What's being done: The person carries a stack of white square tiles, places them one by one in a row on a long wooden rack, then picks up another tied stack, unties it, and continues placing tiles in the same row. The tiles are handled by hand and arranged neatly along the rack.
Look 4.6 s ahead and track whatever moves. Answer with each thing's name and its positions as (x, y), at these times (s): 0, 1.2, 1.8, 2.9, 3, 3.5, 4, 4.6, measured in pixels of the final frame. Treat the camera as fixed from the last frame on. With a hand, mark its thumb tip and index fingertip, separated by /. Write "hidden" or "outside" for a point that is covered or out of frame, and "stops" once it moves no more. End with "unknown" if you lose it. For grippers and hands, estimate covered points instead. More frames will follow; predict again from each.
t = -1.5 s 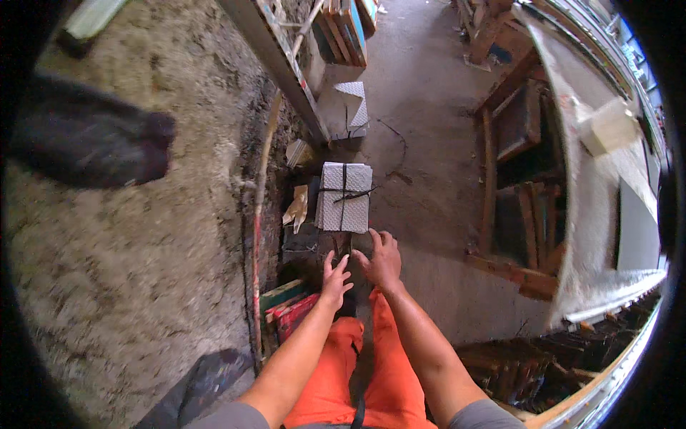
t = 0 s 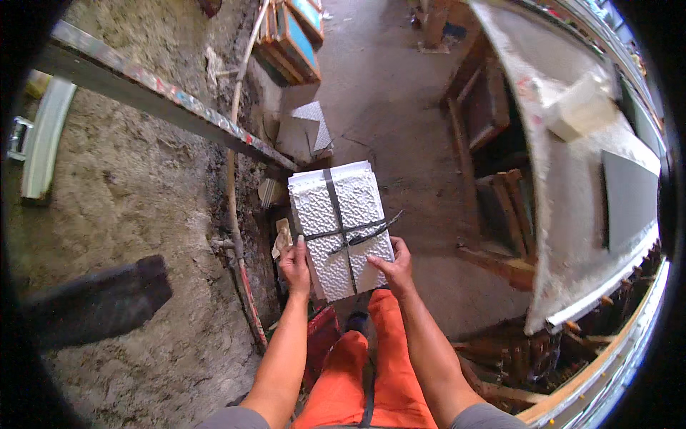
stack of white textured tiles: (341, 231) hidden outside stops
black tie strap: (343, 231) hidden outside hidden hidden hidden hidden hidden

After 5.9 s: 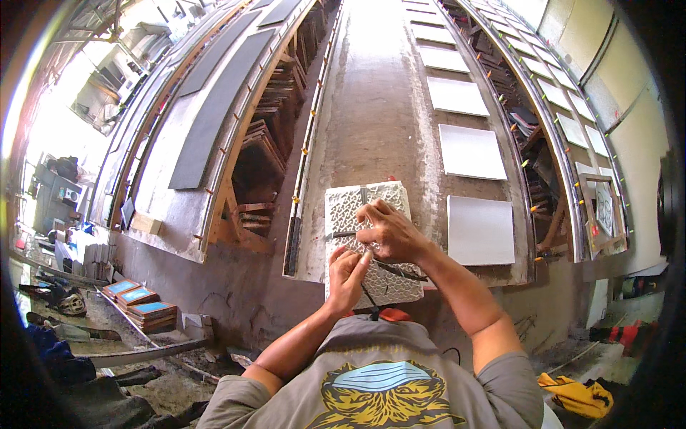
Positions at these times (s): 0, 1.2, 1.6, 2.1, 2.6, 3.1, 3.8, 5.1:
stack of white textured tiles: (373, 245) (373, 245) (373, 245) (373, 245) (376, 240) (389, 238) (322, 273) (341, 260)
black tie strap: (371, 249) (365, 251) (369, 232) (369, 228) (377, 223) (384, 220) (329, 256) (346, 224)
left hand: (366, 256)/(361, 274) (369, 269)/(360, 285) (356, 311)/(343, 325) (316, 281)/(298, 271) (338, 240)/(350, 246) (343, 241)/(353, 244) (295, 265)/(312, 263) (323, 245)/(336, 244)
right hand: (370, 246)/(367, 240) (358, 255)/(386, 252) (424, 146)/(438, 155) (404, 212)/(411, 201) (422, 229)/(407, 233) (430, 237)/(415, 239) (379, 258)/(386, 258) (403, 182)/(391, 193)

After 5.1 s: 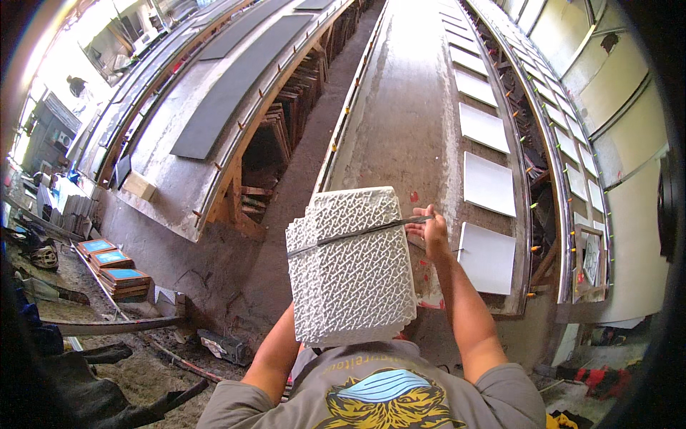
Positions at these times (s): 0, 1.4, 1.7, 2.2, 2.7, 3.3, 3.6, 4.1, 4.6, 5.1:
stack of white textured tiles: (352, 267) (363, 268) (361, 260) (358, 254) (363, 247) stops
black tie strap: (364, 232) (519, 94) (486, 185) (426, 186) (426, 186) (417, 187) (373, 186) (233, 182) (174, 240) (185, 315)
left hand: (335, 248)/(347, 249) (340, 239)/(352, 241) (331, 238)/(344, 239) (322, 239)/(337, 240) (306, 237)/(308, 244) (365, 239)/(339, 184) (372, 151)/(385, 177) (89, 202)/(109, 212) (179, 245)/(184, 245) (168, 313)/(176, 313)
right hand: (432, 202)/(415, 210) (596, 72)/(592, 78) (523, 165)/(514, 176) (398, 251)/(390, 247) (415, 222)/(420, 233) (413, 211)/(417, 209) (386, 198)/(400, 135) (394, 148)/(397, 150) (142, 221)/(148, 221) (187, 317)/(193, 309)

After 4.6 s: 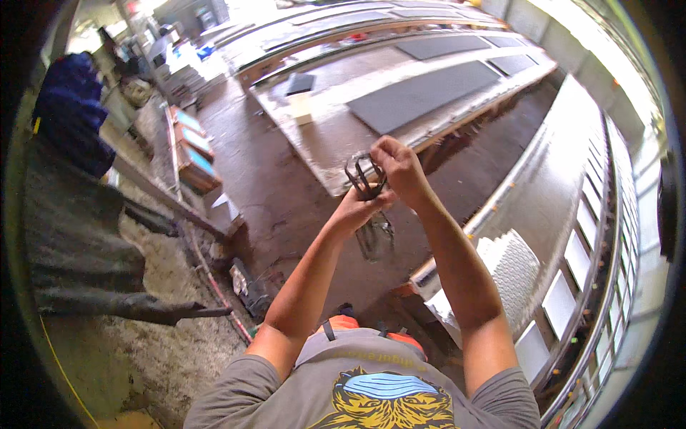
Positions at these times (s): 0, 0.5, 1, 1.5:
black tie strap: (367, 184) (272, 245) (237, 227) (214, 224)
left hand: (385, 194)/(382, 196) (253, 232)/(264, 237) (223, 239)/(237, 253) (207, 237)/(221, 247)
right hand: (374, 149)/(374, 153) (278, 249)/(286, 246) (244, 228)/(246, 230) (218, 234)/(224, 224)

